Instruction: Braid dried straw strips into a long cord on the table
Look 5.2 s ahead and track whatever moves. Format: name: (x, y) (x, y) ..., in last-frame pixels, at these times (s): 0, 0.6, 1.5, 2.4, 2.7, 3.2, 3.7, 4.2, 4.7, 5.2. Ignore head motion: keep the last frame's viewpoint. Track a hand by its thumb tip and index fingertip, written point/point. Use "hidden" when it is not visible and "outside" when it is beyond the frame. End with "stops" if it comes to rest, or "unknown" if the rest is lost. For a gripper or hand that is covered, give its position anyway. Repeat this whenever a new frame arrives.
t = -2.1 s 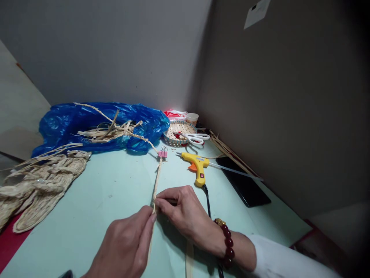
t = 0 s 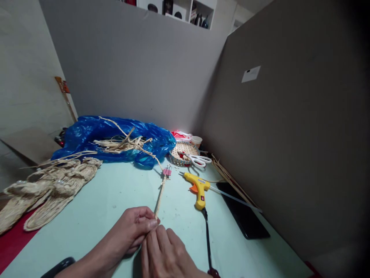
braided straw cord: (160, 199) (159, 200) (160, 207) (164, 203) (165, 205) (165, 205) (162, 202) stops
left hand: (161, 217)/(154, 224) (159, 225)/(156, 218) (157, 231)/(157, 244) (167, 224)/(163, 233) (168, 224)/(160, 242) (165, 231)/(156, 242) (162, 224)/(154, 238) (162, 231)/(157, 242) (157, 228)/(151, 250) (155, 239)/(158, 252)
right hand: (153, 247)/(147, 246) (154, 222)/(156, 236) (161, 228)/(162, 235) (162, 227)/(161, 229) (168, 228)/(163, 236) (165, 237)/(167, 243) (160, 258)/(158, 263) (157, 228)/(159, 244) (162, 229)/(161, 248) (162, 226)/(170, 250)

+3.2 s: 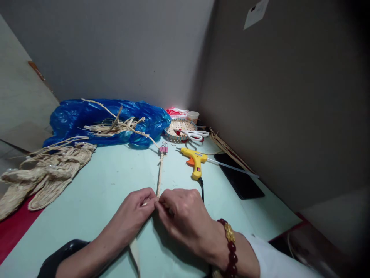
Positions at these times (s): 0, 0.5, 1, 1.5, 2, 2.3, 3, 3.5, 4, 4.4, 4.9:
left hand: (161, 200)/(154, 209) (157, 194)/(151, 206) (157, 200)/(154, 209) (152, 198)/(149, 215) (151, 207)/(155, 216) (158, 222)/(163, 215) (160, 196)/(158, 203) (159, 203)/(147, 212) (158, 197)/(150, 209) (157, 200)/(150, 213) (157, 206)/(151, 219)
right hand: (160, 204)/(164, 209) (156, 221)/(156, 225) (152, 198)/(155, 210) (157, 198)/(158, 213) (156, 195)/(165, 214) (152, 197)/(156, 211) (161, 202)/(157, 217) (163, 205)/(163, 213) (156, 226)/(159, 236) (152, 228)/(154, 232) (157, 201)/(151, 209)

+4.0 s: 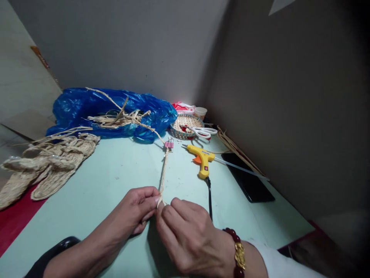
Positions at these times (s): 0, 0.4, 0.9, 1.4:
left hand: (165, 196)/(156, 208) (164, 198)/(156, 211) (163, 204)/(157, 218) (160, 204)/(152, 225)
right hand: (164, 227)/(166, 236) (159, 229)/(160, 231) (164, 200)/(157, 207) (165, 202)/(168, 206)

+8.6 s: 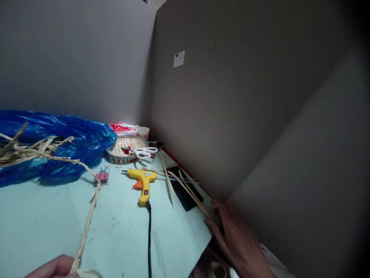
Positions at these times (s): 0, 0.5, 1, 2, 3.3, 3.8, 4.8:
braided straw cord: hidden hidden (74, 238) (81, 230) (70, 237) (57, 248) (67, 240)
loose dried straw strip: (194, 197) (185, 221) hidden hidden hidden hidden hidden
right hand: (212, 217)/(212, 201) (193, 227)/(183, 231) unknown

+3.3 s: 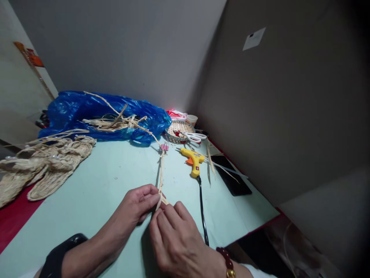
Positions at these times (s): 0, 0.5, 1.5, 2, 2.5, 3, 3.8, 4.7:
left hand: (165, 194)/(160, 202) (164, 199)/(160, 205) (156, 198)/(153, 213) (152, 202)/(153, 213) (153, 224)/(165, 222) (166, 197)/(165, 206) (160, 201)/(155, 216) (158, 207)/(156, 215)
right hand: (158, 228)/(154, 230) (158, 199)/(158, 206) (163, 202)/(162, 212) (159, 197)/(157, 211) (160, 199)/(155, 212) (165, 196)/(164, 214) (170, 210)/(164, 212) (158, 217)/(147, 210)

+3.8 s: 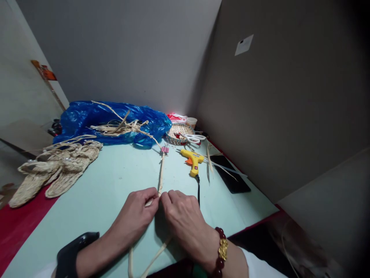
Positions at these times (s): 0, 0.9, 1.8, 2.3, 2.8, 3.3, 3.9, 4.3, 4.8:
loose dried straw strip: hidden hidden hidden hidden hidden (203, 268) (169, 194) (172, 193) (190, 195)
left hand: (160, 197)/(156, 210) (158, 202)/(156, 209) (165, 198)/(160, 209) (166, 197)/(161, 207) (163, 197)/(160, 206) (164, 197)/(159, 208) (165, 192)/(160, 203) (164, 194)/(163, 202) (163, 193)/(159, 202)
right hand: (170, 205)/(164, 208) (158, 212)/(148, 204) (163, 198)/(159, 202) (168, 196)/(167, 207) unknown

